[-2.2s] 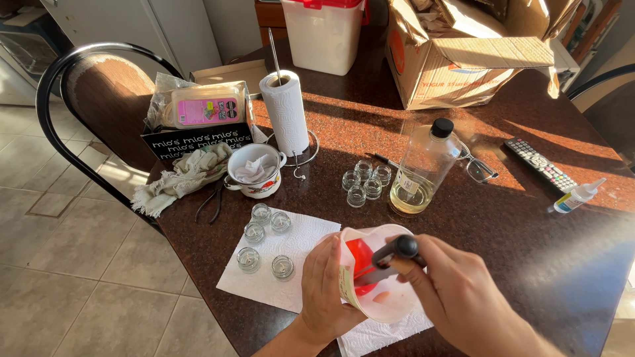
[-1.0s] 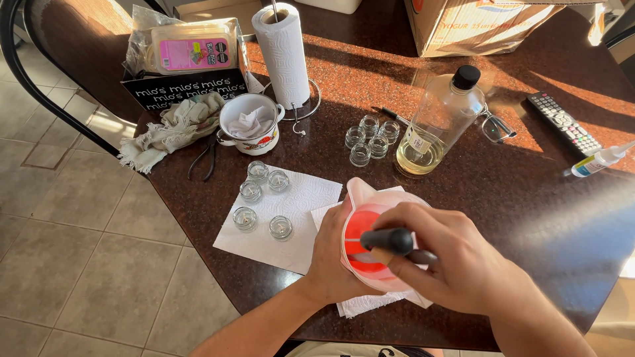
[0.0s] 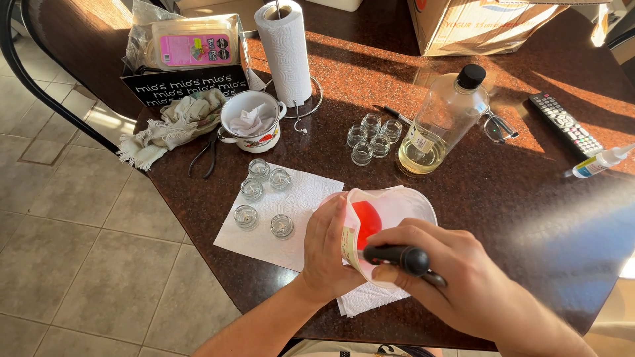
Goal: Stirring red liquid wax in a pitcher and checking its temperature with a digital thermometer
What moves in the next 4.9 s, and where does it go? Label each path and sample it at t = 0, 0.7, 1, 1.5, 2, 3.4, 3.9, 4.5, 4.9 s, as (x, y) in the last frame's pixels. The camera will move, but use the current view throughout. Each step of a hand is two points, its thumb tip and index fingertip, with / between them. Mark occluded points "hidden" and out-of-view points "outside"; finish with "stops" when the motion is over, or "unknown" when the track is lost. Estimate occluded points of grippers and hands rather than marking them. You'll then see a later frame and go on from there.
black digital probe thermometer: (394, 256) (405, 243) (405, 236) (411, 223) (403, 238) (409, 228) (410, 227) (401, 239) (404, 234)
metal table knife: (430, 277) (438, 265) (436, 259) (440, 247) (432, 262) (437, 252) (439, 250) (431, 260) (430, 257)
right hand: (380, 274)/(370, 247) (392, 258)/(382, 236) (391, 251)/(386, 226) (395, 242)/(393, 213) (389, 253)/(382, 231) (393, 247)/(390, 221) (394, 243)/(391, 217) (387, 254)/(380, 234) (388, 249)/(387, 226)

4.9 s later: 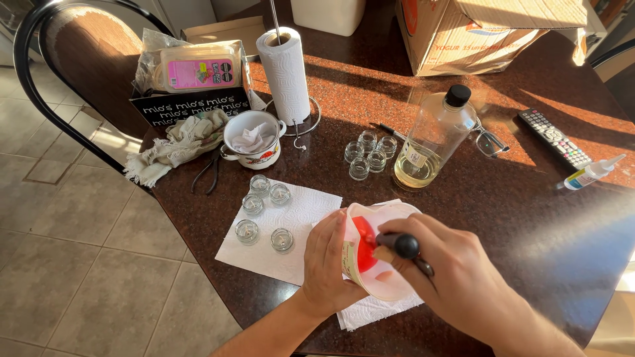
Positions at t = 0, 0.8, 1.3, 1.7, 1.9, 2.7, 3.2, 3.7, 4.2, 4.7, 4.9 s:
black digital probe thermometer: (397, 243) (396, 257) (386, 266) (402, 239) (389, 259) (391, 253) (390, 255) (389, 255) (393, 248) (398, 241) (392, 253)
metal table knife: (422, 265) (370, 266) (417, 285) (431, 261) (421, 279) (424, 274) (424, 275) (420, 275) (421, 270) (427, 263) (424, 274)
left hand: (387, 274)/(342, 218) (382, 267)/(334, 220) (367, 260)/(336, 219) (385, 268)/(338, 220) (370, 260)/(338, 219) (372, 262)/(339, 219) (370, 259)/(340, 219) (369, 260)/(341, 218) (380, 266)/(340, 219) (383, 266)/(340, 218) (374, 263)/(340, 218)
right hand: (382, 257)/(381, 235) (387, 270)/(374, 251) (376, 278)/(367, 252) (389, 255)/(385, 230) (378, 272)/(368, 252) (379, 268)/(370, 248) (376, 270)/(367, 251) (377, 268)/(371, 250) (381, 262)/(377, 244) (385, 258)/(380, 236) (378, 269)/(369, 251)

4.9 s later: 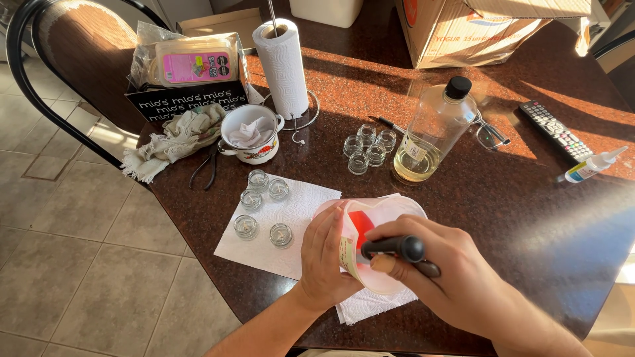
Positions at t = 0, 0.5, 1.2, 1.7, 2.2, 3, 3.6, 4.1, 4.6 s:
translucent plastic pitcher: (377, 241) (385, 240) (386, 245) (387, 240) (386, 239) (387, 242) (388, 242) (387, 252) (380, 250)
black digital probe thermometer: (392, 247) (414, 219) (396, 239) (406, 235) (400, 243) (406, 226) (409, 233) (397, 242) (393, 249)
metal table knife: (425, 268) (414, 249) (389, 267) (406, 269) (430, 260) (434, 245) (439, 253) (431, 257) (424, 267)
left hand: (374, 257)/(339, 212) (391, 284)/(345, 203) (396, 295)/(382, 219) (395, 289)/(360, 205) (394, 289)/(356, 202) (395, 292)/(359, 205) (395, 293)/(356, 203) (394, 290)/(354, 208) (388, 272)/(349, 214)
right hand: (378, 263)/(369, 245) (404, 231)/(402, 219) (388, 259)/(378, 245) (394, 252)/(393, 247) (391, 258)/(383, 246) (396, 241)/(393, 225) (399, 250)/(395, 234) (391, 256)/(379, 241) (387, 258)/(378, 239)

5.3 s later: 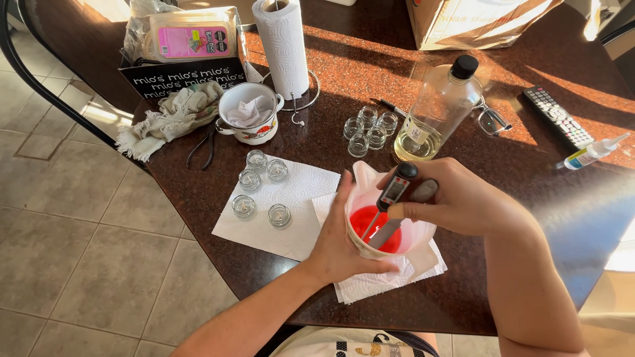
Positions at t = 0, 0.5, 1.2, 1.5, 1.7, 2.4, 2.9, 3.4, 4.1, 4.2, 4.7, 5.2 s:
black digital probe thermometer: (395, 188) (393, 205) (373, 178) (373, 175) (371, 170) (395, 200) (420, 207) (450, 239) (439, 228) (439, 226) (441, 227) (447, 233)
metal table knife: (399, 219) (398, 225) (403, 196) (410, 221) (414, 211) (411, 221) (422, 232) (420, 242) (420, 244) (418, 243) (419, 244) (423, 248)
left hand: (392, 272)/(343, 176) (423, 193)/(432, 191) (387, 152)/(386, 154) (386, 152)/(390, 146) (390, 145)/(393, 139) (408, 184)/(397, 146) (368, 277)/(354, 177) (378, 250)/(346, 188) (381, 245)/(340, 184) (382, 244)/(341, 184) (383, 239)/(342, 183) (383, 238)/(342, 185)
right hand: (389, 212)/(379, 192) (390, 218)/(405, 217) (414, 180)/(415, 190) (409, 202)/(416, 208) (414, 186)/(424, 193) (399, 196)/(411, 207) (416, 210)/(413, 205) (450, 245)/(447, 224) (442, 226)/(435, 219) (442, 226)/(432, 217) (491, 234)/(439, 219) (495, 239)/(444, 222)

